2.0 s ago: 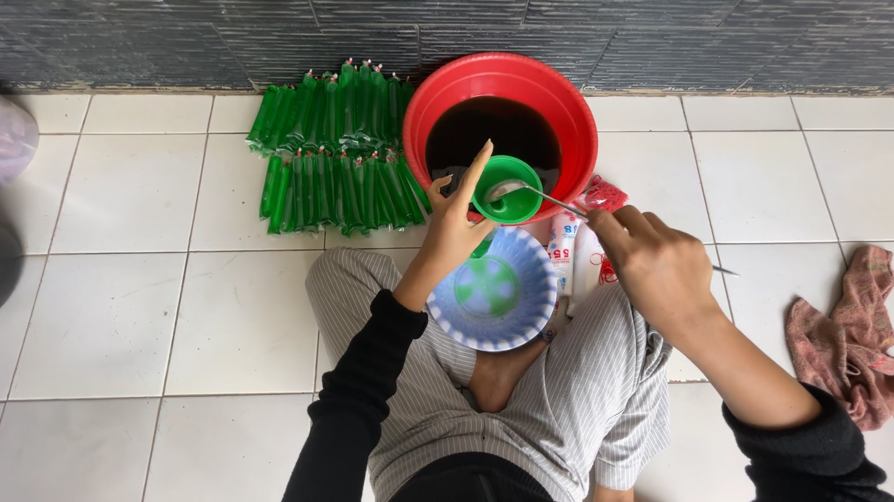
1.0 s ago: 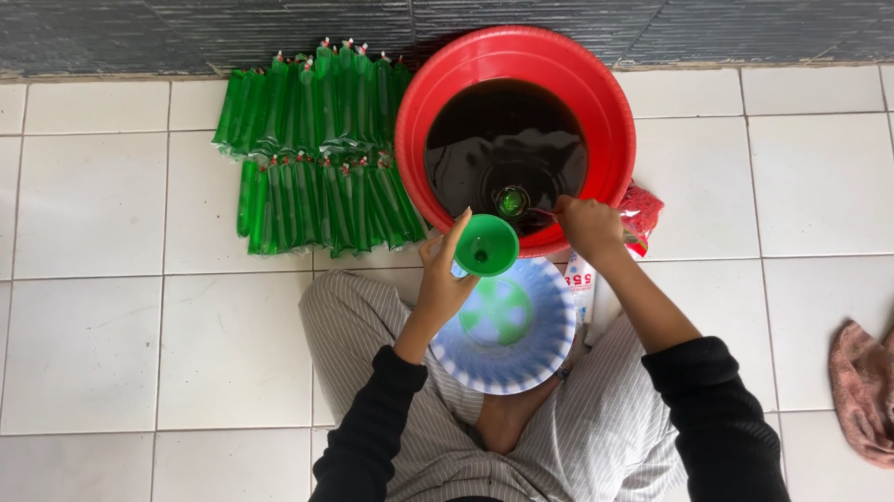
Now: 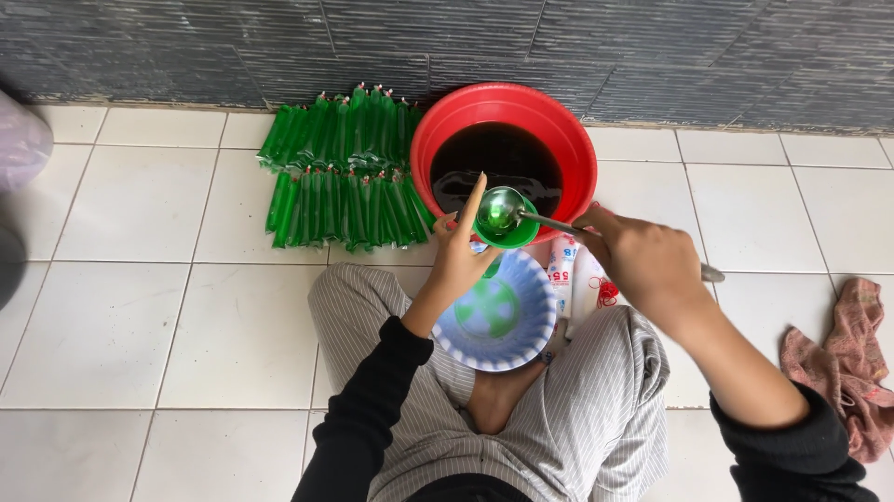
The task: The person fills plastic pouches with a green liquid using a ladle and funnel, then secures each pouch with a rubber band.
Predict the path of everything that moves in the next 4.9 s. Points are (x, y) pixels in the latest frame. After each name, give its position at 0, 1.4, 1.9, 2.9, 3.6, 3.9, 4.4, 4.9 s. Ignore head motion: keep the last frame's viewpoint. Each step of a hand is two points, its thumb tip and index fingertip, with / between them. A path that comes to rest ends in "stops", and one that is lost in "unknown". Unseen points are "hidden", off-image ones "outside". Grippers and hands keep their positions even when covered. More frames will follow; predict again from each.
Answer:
metal ladle: (553, 224) (547, 221) (527, 229) (554, 195) (577, 185) (543, 226) (531, 243) (565, 212)
green plastic funnel: (507, 224) (467, 228) (463, 232) (489, 202) (480, 212) (473, 225) (468, 221) (476, 231)
plastic pouch of green liquid: (490, 266) (466, 265) (469, 262) (475, 255) (474, 263) (468, 268) (465, 262) (463, 271)
left hand: (507, 239)/(484, 178) (481, 244)/(450, 186) (475, 246)/(444, 192) (492, 226)/(463, 156) (490, 242)/(463, 164) (489, 252)/(467, 185) (482, 244)/(459, 185) (480, 252)/(469, 201)
right hand: (590, 240)/(589, 227) (572, 243)/(564, 233) (551, 231)/(548, 233) (595, 221)/(601, 217) (602, 220)/(603, 216) (566, 249)/(559, 241) (558, 250)/(551, 249) (603, 223)/(597, 220)

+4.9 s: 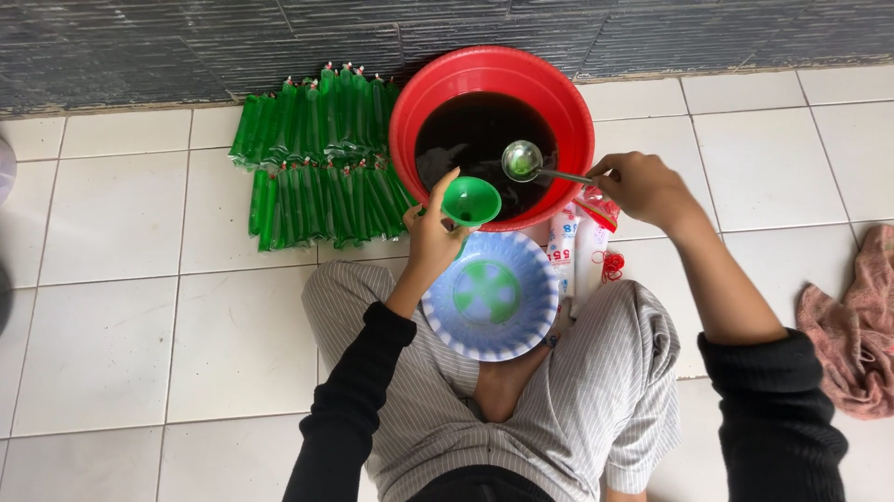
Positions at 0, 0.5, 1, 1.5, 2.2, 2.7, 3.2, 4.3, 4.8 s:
metal ladle: (562, 174) (545, 185) (575, 147) (523, 195) (567, 156) (574, 148) (573, 149) (505, 281) (519, 300)
green plastic funnel: (469, 204) (481, 181) (469, 173) (465, 202) (477, 190) (495, 161) (474, 169) (487, 194) (516, 223)
plastic pouch of green liquid: (460, 247) (482, 230) (464, 233) (460, 250) (470, 242) (494, 213) (476, 223) (479, 243) (498, 262)
left hand: (475, 225)/(458, 173) (498, 207)/(463, 135) (485, 203)/(457, 127) (478, 231)/(457, 170) (489, 217)/(463, 154) (508, 186)/(484, 110) (487, 198)/(462, 130) (495, 223)/(443, 153) (509, 255)/(481, 196)
right hand: (601, 183)/(595, 180) (595, 217)/(587, 207) (607, 190)/(603, 182) (545, 202)/(541, 200) (609, 154)/(605, 158) (610, 145)/(627, 167) (619, 151)/(613, 148) (522, 299)/(521, 294) (536, 217)/(531, 200)

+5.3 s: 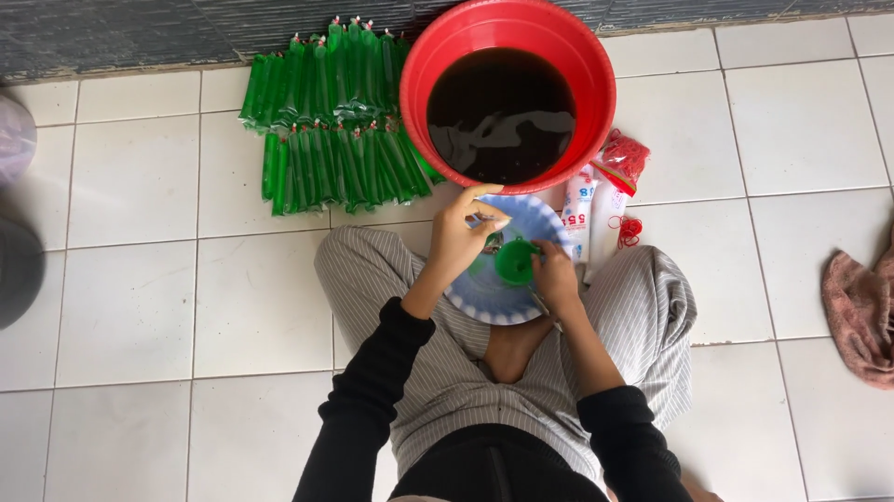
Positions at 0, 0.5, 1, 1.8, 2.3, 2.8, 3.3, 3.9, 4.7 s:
green plastic funnel: (517, 262) (529, 240) stops
plastic pouch of green liquid: (490, 240) (495, 221) (503, 231) (525, 242) (547, 250) (538, 250) (502, 241) (537, 166) (597, 61)
red rubber band: hidden hidden hidden hidden hidden (620, 212) (514, 224) (589, 169) (566, 91)
left hand: (510, 223)/(506, 189) (515, 206)/(521, 194) (517, 220)/(516, 195) (540, 244)/(516, 244) (559, 246)/(540, 253) (553, 246)/(534, 252) (514, 231)/(502, 242) (553, 159)/(544, 158) (610, 49)/(593, 55)
right hand: (534, 252)/(534, 236) (505, 204)/(503, 193) (507, 203)/(507, 195) (628, 223)/(631, 214) (620, 230)/(622, 229) (614, 208)/(620, 207) (520, 214)/(520, 212) (675, 184)/(675, 178) (592, 121)/(571, 136)

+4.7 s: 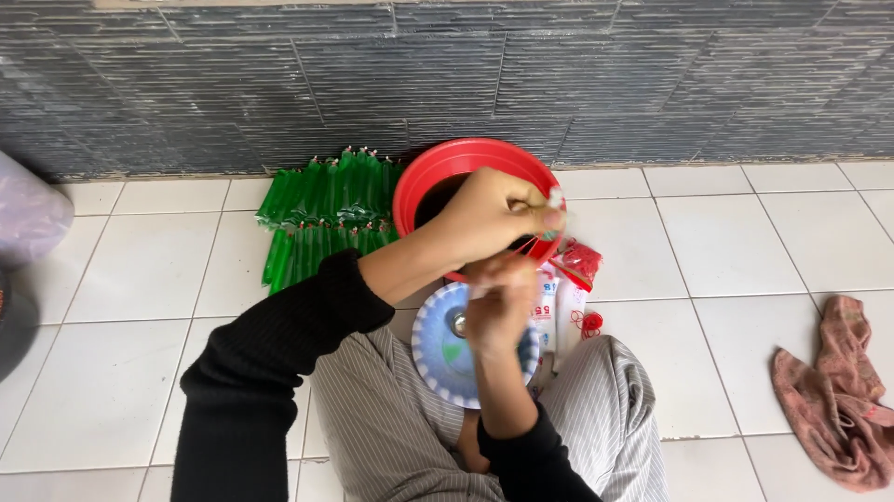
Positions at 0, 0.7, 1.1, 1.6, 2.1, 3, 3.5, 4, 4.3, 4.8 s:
plastic pouch of green liquid: (550, 227) (474, 300) (501, 261) (506, 274) (473, 318) (493, 310) (508, 311) (494, 337) (496, 340) (505, 333)
red rubber band: (529, 245) (526, 241) (507, 255) hidden hidden (502, 290) hidden hidden hidden (527, 304)
left hand: (559, 221)/(548, 223) (528, 238)/(517, 240) (516, 244)/(509, 249) (508, 252)/(502, 258) (482, 276)/(477, 285) (502, 280)/(492, 283) (514, 291)/(512, 292) (527, 297)/(529, 293) (509, 289)/(508, 292) (510, 299)/(515, 310)
right hand: (551, 268)/(536, 277) (565, 243)/(553, 258) (503, 267)/(498, 258) (493, 269)/(494, 265) (471, 317)/(475, 320) (505, 295)/(504, 279) (517, 304)/(519, 299) (526, 304)/(524, 296) (516, 315)/(514, 287) (550, 314)/(565, 287)

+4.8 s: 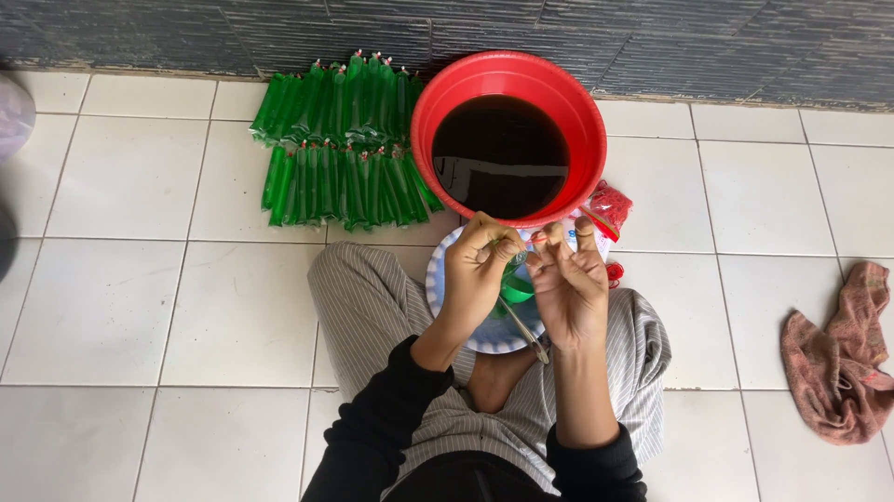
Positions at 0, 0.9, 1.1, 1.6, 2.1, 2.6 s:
plastic pouch of green liquid: (510, 272) (515, 265) (518, 268) (509, 272) (495, 260) (409, 211)
red rubber band: (538, 240) (519, 235) (526, 245) (512, 246) (510, 210) (406, 168)
left hand: (520, 234)/(524, 247) (511, 233)/(498, 214) (514, 239)/(505, 226) (500, 237)/(500, 228) (479, 279)/(494, 258) (403, 242)/(397, 218)
right hand: (561, 253)/(582, 223) (528, 241)/(523, 225) (530, 249)/(517, 232) (515, 239)/(521, 239) (518, 199)/(514, 199) (416, 237)/(418, 216)

